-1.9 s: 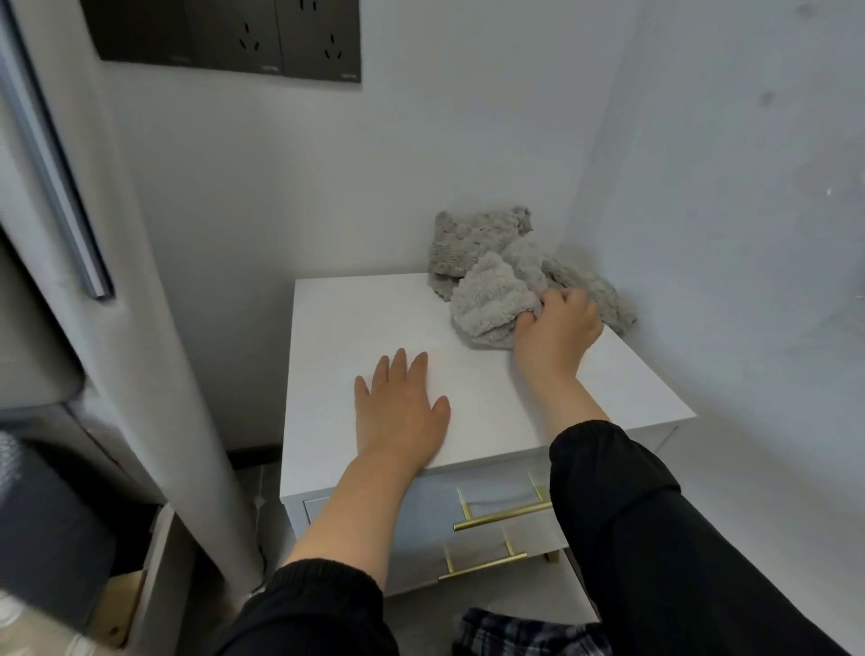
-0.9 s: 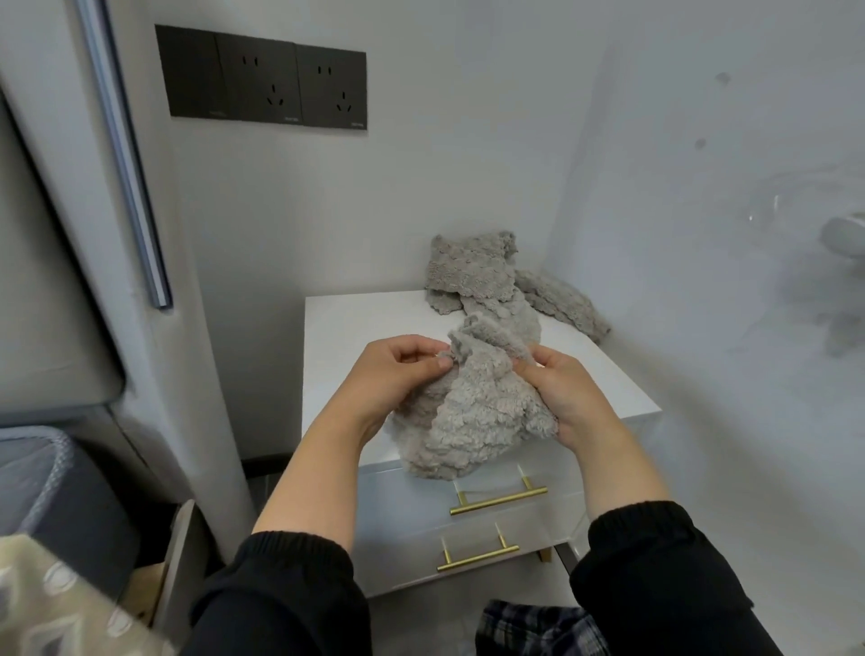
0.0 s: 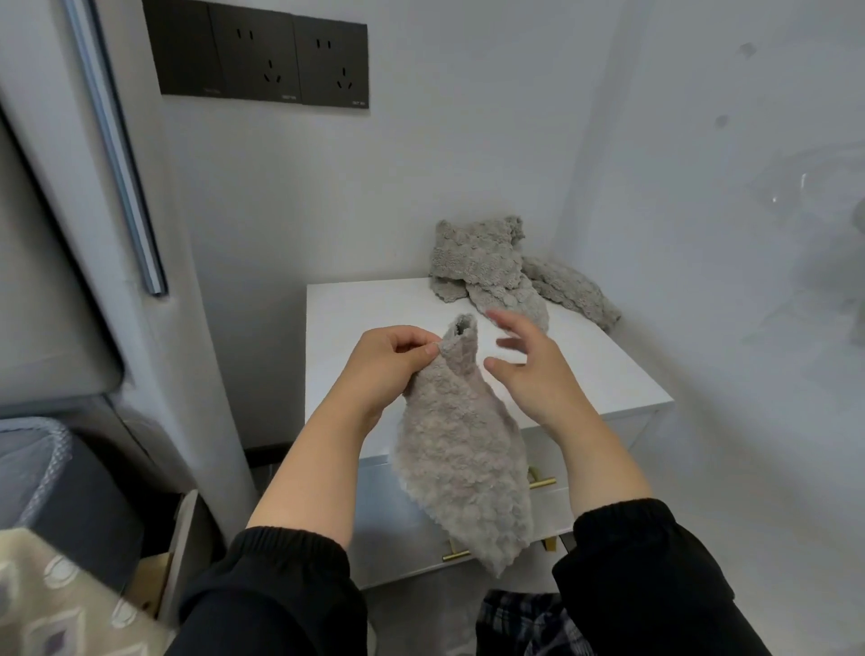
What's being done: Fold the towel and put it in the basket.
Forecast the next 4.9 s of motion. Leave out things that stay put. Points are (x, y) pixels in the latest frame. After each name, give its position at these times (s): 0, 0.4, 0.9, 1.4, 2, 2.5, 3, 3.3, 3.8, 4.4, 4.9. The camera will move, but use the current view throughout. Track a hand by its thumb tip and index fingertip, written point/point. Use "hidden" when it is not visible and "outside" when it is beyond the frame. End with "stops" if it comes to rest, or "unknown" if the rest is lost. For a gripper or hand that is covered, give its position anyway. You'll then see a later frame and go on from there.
gray textured towel: (462, 444) (440, 460) (469, 450) (444, 448) (447, 434) (444, 428) (453, 368) (465, 376) (461, 381) (468, 379) (462, 390)
left hand: (433, 348)/(446, 352) (439, 354)/(438, 361) (430, 385)/(436, 367) (334, 362)/(338, 370) (337, 361)/(328, 378) (353, 334)/(360, 336) (360, 319)/(372, 316) (355, 331)/(362, 325) (348, 396)/(365, 393) (420, 367)/(408, 341) (431, 366)/(411, 376)
right hand: (483, 356)/(480, 313) (474, 377)/(459, 367) (502, 390)/(537, 387) (496, 409)/(514, 384) (558, 360)/(570, 369) (558, 348)/(543, 351) (539, 329)/(537, 337) (563, 341)/(561, 340) (572, 392)/(569, 393) (581, 386)/(580, 371) (494, 389)/(487, 357)

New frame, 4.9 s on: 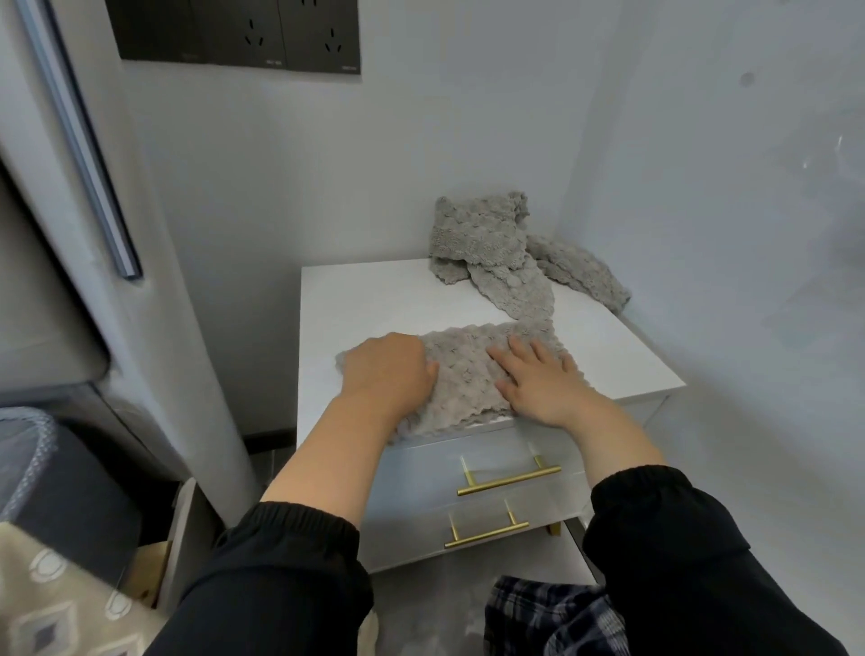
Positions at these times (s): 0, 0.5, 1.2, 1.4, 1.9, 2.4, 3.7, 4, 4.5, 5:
gray textured towel: (462, 376) (457, 381) (470, 385) (517, 453) (505, 427) (482, 422) (516, 411) (471, 426) stops
left hand: (429, 352)/(410, 362) (467, 381)/(457, 341) (466, 367)/(442, 336) (475, 359)/(442, 347) (469, 331)/(470, 339) (442, 311)/(453, 311) (461, 354)/(463, 340) (440, 324)/(445, 333) (435, 371)/(439, 343) (412, 346)/(413, 347)
right hand: (497, 374)/(489, 341) (540, 363)/(563, 341) (569, 348)/(584, 322) (557, 332)/(570, 300) (532, 330)/(543, 315) (524, 326)/(529, 320) (547, 314)/(559, 312) (527, 341)/(510, 321) (512, 352)/(513, 338) (522, 342)/(533, 360)

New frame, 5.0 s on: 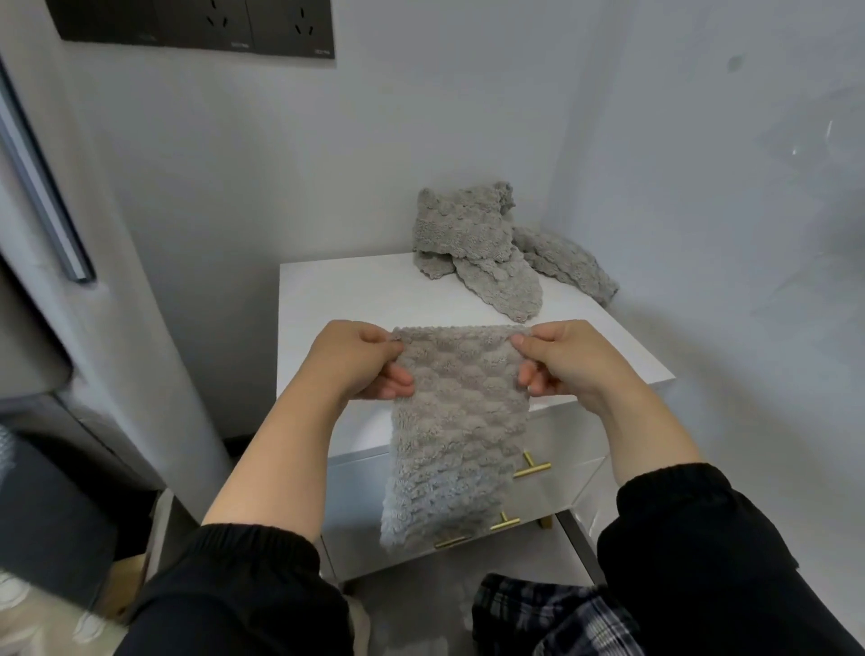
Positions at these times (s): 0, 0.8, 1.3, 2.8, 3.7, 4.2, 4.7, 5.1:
gray textured towel: (457, 430) (460, 420) (463, 425) (468, 391) (467, 365) (466, 373) (519, 366) (800, 486)
left hand: (394, 346)/(396, 347) (403, 360)/(410, 351) (422, 369)/(401, 347) (427, 375)/(419, 344) (428, 333)/(408, 354) (440, 375)/(417, 330) (486, 376)/(473, 358) (683, 459)/(682, 441)
right hand: (509, 339)/(520, 357) (504, 357)/(500, 348) (499, 367)/(500, 326) (502, 374)/(498, 337) (495, 334)/(506, 351) (494, 385)/(500, 336) (528, 382)/(535, 359) (756, 486)/(759, 456)

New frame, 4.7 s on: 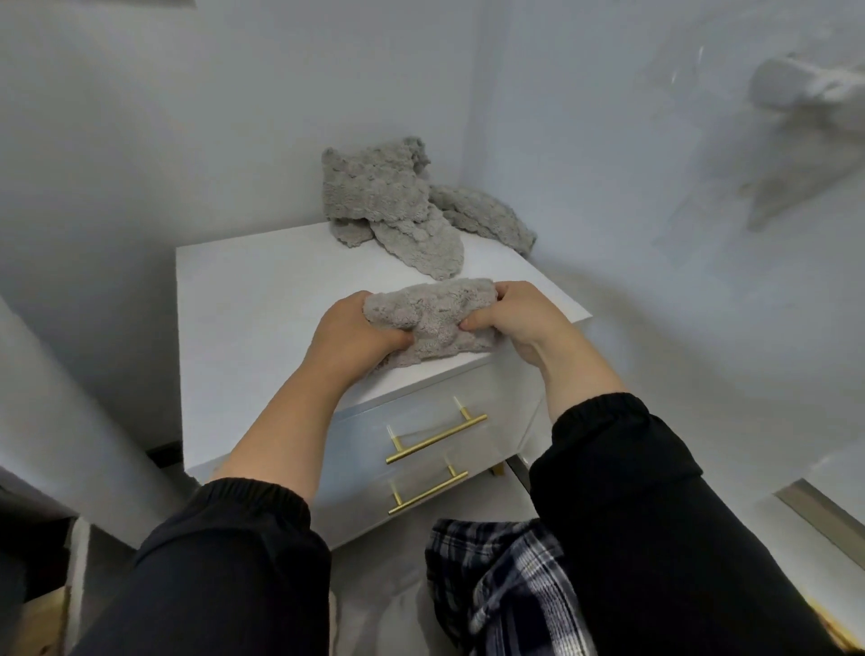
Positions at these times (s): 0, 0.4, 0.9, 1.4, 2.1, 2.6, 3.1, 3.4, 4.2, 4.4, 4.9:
gray textured towel: (432, 321) (683, 393) outside (842, 617) outside outside outside outside outside outside hidden
left hand: (412, 338)/(398, 322) (600, 389)/(597, 373) (805, 566)/(780, 544) (789, 603)/(759, 587) (616, 605)/(618, 618) (633, 589)/(622, 599) (633, 601)/(618, 612) (634, 585)/(627, 598) (634, 476)/(619, 456) (553, 392)/(548, 367) (368, 349)/(339, 306)
right hand: (456, 338)/(461, 315) (663, 403)/(664, 376) outside (846, 621)/(827, 601) outside outside (656, 650)/(670, 614) (673, 647)/(694, 614) (670, 515)/(675, 480) (631, 433)/(636, 396) (448, 329)/(460, 299)

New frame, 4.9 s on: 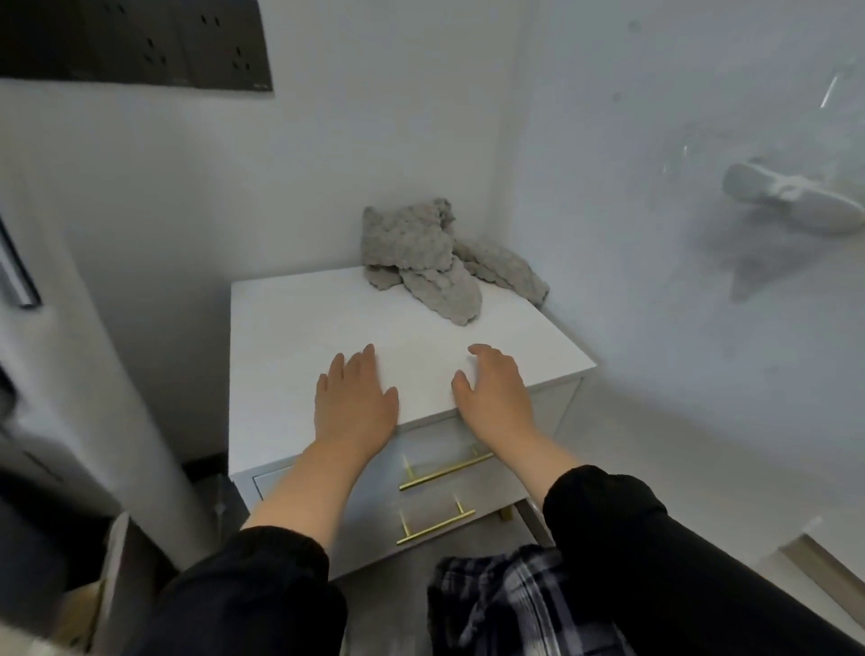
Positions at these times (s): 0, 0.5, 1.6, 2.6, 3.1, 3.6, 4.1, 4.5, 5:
gray textured towel: (445, 289) (445, 289) (448, 326) (448, 349) (449, 352) (466, 373) (452, 386) (452, 413) (444, 327)
left hand: (387, 381)/(364, 341) (392, 357)/(375, 329) (415, 318)/(419, 305) (452, 307)/(439, 299) (382, 293)/(406, 299) (422, 365)/(394, 332) (343, 353)/(336, 317) (360, 355)/(364, 366) (335, 267)/(355, 261)
right hand: (459, 367)/(471, 341) (450, 318)/(456, 297) (510, 270)/(486, 283) (455, 308)/(461, 309) (558, 261)/(524, 256) (516, 322)/(493, 288) (549, 307)/(553, 308) (543, 322)/(550, 322) (551, 254)/(534, 255)

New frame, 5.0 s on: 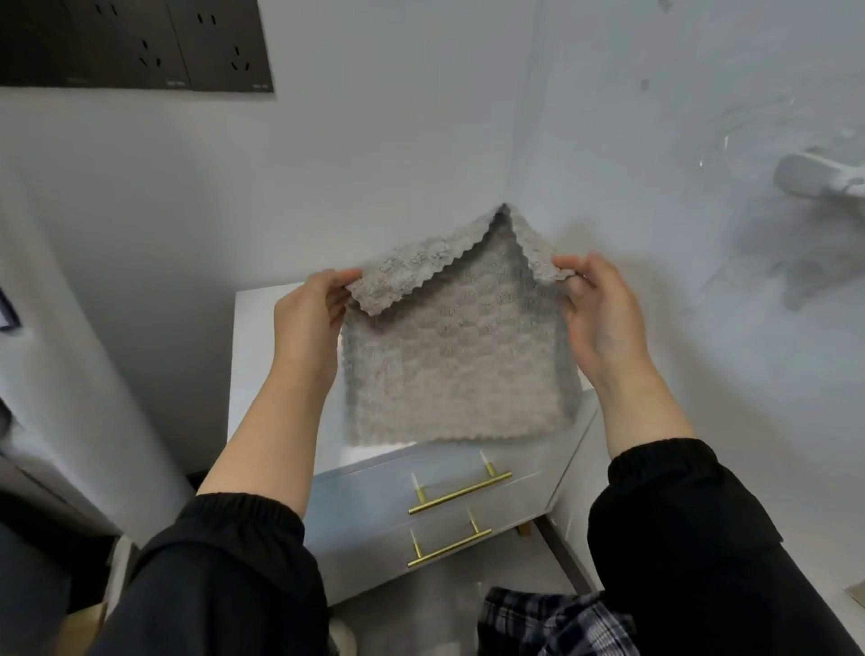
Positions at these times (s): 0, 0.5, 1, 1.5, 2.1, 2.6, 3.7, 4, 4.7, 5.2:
gray textured towel: (457, 338) (460, 380) (462, 386) (460, 385) (499, 447) (524, 454) (467, 428) (451, 445) (444, 406) (446, 430)
left hand: (338, 277)/(360, 271) (351, 364)/(359, 350) (344, 397)/(373, 389) (464, 405)/(459, 360) (477, 372)/(462, 350) (481, 390)/(480, 357) (436, 343)/(436, 335) (425, 356)/(419, 358) (390, 316)/(409, 324) (401, 370)/(406, 369)
right hand: (574, 260)/(556, 261) (569, 365)/(562, 351) (570, 414)/(574, 392) (565, 388)/(572, 403) (562, 353)/(554, 351) (543, 359)/(539, 354) (507, 379)/(504, 374) (496, 377)/(504, 375) (500, 316)/(480, 325) (493, 360)/(490, 358)

